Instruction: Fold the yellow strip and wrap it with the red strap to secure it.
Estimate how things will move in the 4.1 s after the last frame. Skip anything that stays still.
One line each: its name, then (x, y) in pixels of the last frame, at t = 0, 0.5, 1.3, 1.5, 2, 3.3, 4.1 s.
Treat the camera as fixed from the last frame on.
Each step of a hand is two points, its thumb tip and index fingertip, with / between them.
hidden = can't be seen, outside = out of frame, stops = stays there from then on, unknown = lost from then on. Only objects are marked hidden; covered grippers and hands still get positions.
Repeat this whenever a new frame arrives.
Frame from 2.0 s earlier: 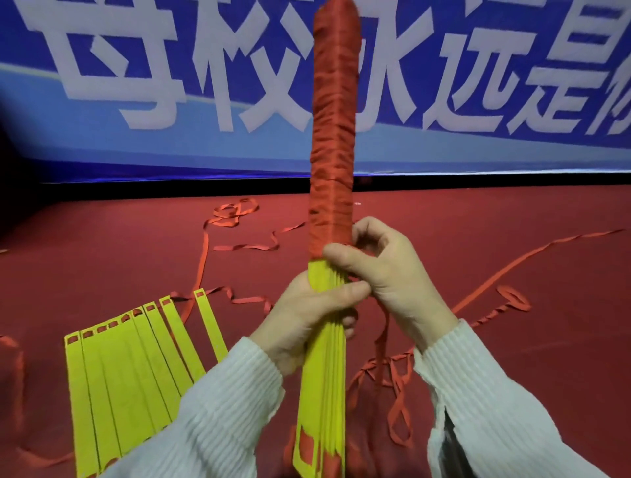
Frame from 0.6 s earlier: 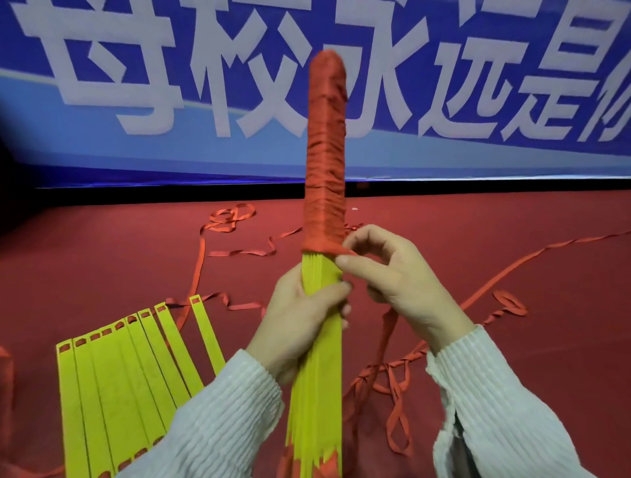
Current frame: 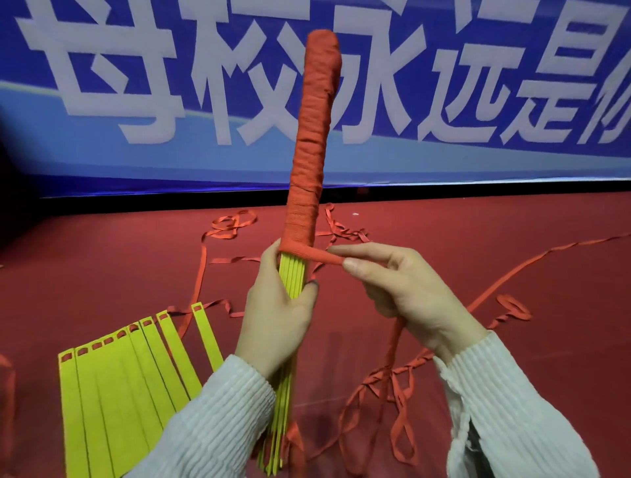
folded bundle of yellow strips: (295, 256) (308, 259) (309, 267) (308, 276) (292, 281) (319, 257) (294, 255)
red strap: (330, 258) (333, 269) (327, 268) (324, 281) (311, 288) (336, 256) (346, 273)
left hand: (312, 280)/(296, 246) (312, 293)/(290, 242) (305, 297)/(282, 240) (302, 304)/(283, 247) (288, 299)/(269, 248) (322, 267)/(337, 258) (324, 288)/(314, 267)
right hand: (337, 270)/(327, 260) (342, 270)/(329, 272) (330, 274)/(332, 276) (323, 286)/(320, 276) (311, 289)/(312, 288) (334, 255)/(347, 261) (356, 282)/(344, 269)

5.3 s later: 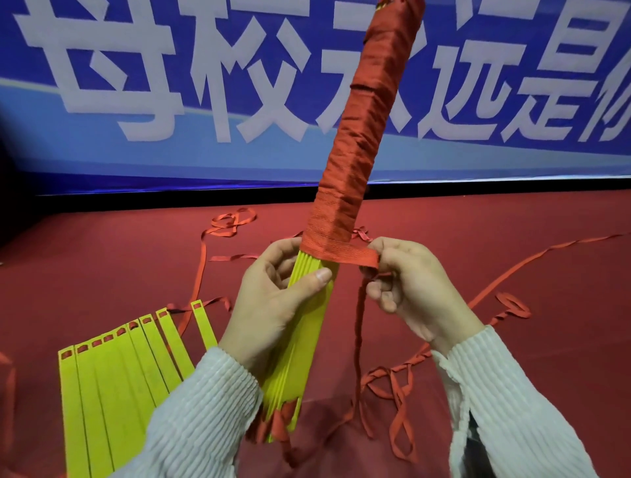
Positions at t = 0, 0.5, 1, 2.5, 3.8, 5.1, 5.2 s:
folded bundle of yellow strips: (327, 237) (323, 241) (306, 255) (297, 247) (326, 243) (306, 238) (311, 239)
red strap: (362, 257) (344, 252) (348, 261) (334, 254) (345, 256) (332, 256) (332, 256)
left hand: (331, 275)/(315, 245) (314, 264)/(330, 246) (333, 286)/(326, 269) (321, 279)/(292, 239) (319, 258)/(317, 236) (333, 281)/(297, 247) (334, 281)/(315, 245)
right hand: (377, 271)/(368, 266) (341, 256)/(349, 248) (354, 271)/(347, 253) (341, 258)/(344, 261) (348, 251)/(353, 265) (346, 251)/(343, 258) (343, 254)/(345, 257)

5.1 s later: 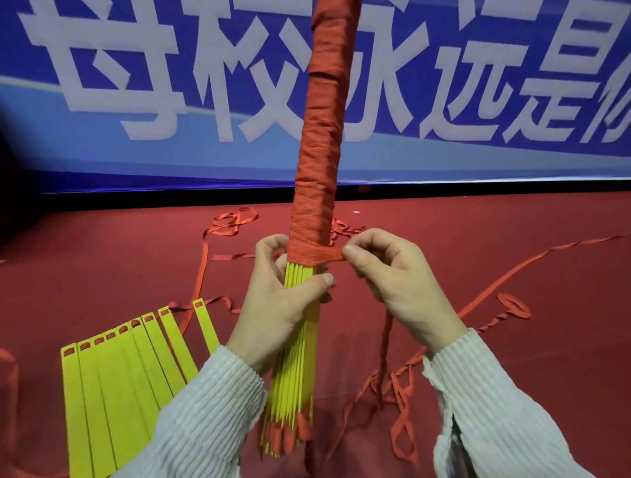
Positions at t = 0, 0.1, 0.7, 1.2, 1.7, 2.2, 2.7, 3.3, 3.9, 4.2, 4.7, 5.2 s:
folded bundle of yellow strips: (310, 237) (314, 237) (316, 236) (304, 226) (308, 226) (314, 229) (340, 242) (299, 240) (329, 244) (328, 257) (304, 226) (312, 220)
red strap: (335, 254) (335, 254) (346, 258) (348, 266) (335, 246) (333, 264) (345, 264) (340, 253) (338, 265) (350, 252) (352, 247) (341, 262)
left hand: (336, 279)/(301, 245) (337, 278)/(318, 243) (338, 279)/(320, 234) (325, 270)/(298, 219) (324, 271)/(295, 216) (325, 280)/(300, 222) (358, 315)/(361, 287) (328, 290)/(314, 270) (346, 304)/(325, 248) (349, 301)/(345, 263) (320, 281)/(307, 237) (325, 281)/(308, 232)
right hand: (348, 249)/(346, 256) (346, 252)/(348, 256) (350, 269)/(347, 254) (354, 249)/(328, 262) (348, 247)/(336, 237) (343, 261)/(344, 272) (338, 279)/(346, 287) (354, 255)/(336, 230) (330, 270)/(315, 261) (340, 258)/(334, 249) (360, 248)/(342, 238) (356, 277)/(345, 259)

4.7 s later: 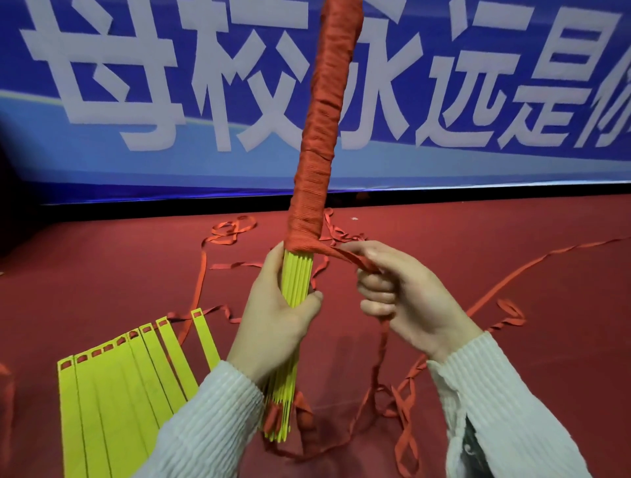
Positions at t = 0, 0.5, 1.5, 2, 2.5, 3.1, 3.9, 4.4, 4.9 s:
folded bundle of yellow strips: (303, 237) (311, 231) (333, 264) (333, 237) (339, 259) (314, 239) (344, 237) (304, 251) (304, 240)
red strap: (350, 257) (339, 273) (366, 257) (360, 255) (373, 258) (337, 264) (358, 254) (339, 263) (329, 262)
left hand: (318, 291)/(305, 247) (323, 291)/(306, 243) (333, 285)/(323, 242) (324, 277)/(310, 238) (372, 313)/(361, 295) (335, 296)/(327, 281) (361, 313)/(363, 281) (334, 302)/(327, 282) (328, 295)/(290, 252)
right hand: (358, 258)/(340, 249) (354, 287)/(343, 270) (371, 267)/(361, 260) (369, 251)/(364, 256) (336, 250)/(358, 271) (341, 267)/(341, 264) (353, 260)/(371, 268) (355, 269)/(335, 252) (342, 268)/(335, 263)

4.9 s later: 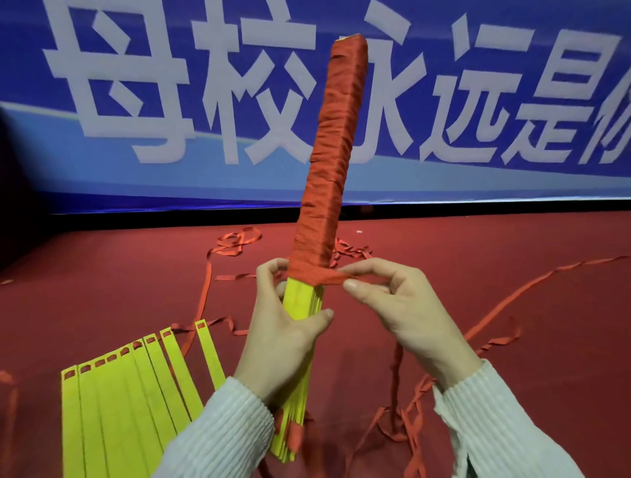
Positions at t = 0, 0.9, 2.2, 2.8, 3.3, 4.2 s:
folded bundle of yellow strips: (311, 256) (334, 269) (340, 253) (354, 259) (330, 271) (339, 260)
red strap: (335, 278) (360, 282) (361, 286) (369, 272) (345, 282) (350, 270)
left hand: (333, 311)/(297, 268) (345, 315)/(332, 260) (341, 309)/(319, 274) (359, 316)/(350, 270) (352, 317)/(341, 299) (360, 327)/(346, 280)
right hand: (348, 284)/(341, 279) (357, 297)/(357, 277) (371, 284)/(368, 292) (370, 267)/(371, 258) (352, 284)/(352, 256) (356, 269)/(367, 275)

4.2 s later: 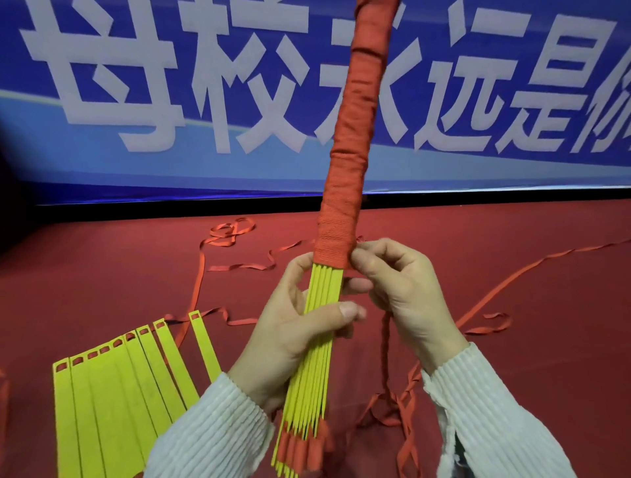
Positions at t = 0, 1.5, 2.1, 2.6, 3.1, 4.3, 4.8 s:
folded bundle of yellow strips: (334, 246) (310, 233) (313, 260) (331, 246) (315, 266) (315, 233) (324, 240)
red strap: (345, 256) (329, 268) (321, 277) (342, 268) (351, 269) (344, 274) (337, 269)
left hand: (356, 314)/(341, 267) (328, 292)/(290, 256) (327, 299)/(292, 264) (358, 303)/(323, 271) (341, 312)/(333, 298) (313, 300)/(317, 265) (334, 303)/(306, 264)
right hand: (352, 255)/(362, 262) (343, 265)/(339, 276) (326, 276)/(330, 287) (345, 264)/(358, 271) (357, 283)/(349, 257) (347, 267)/(339, 265) (345, 267)/(353, 280)

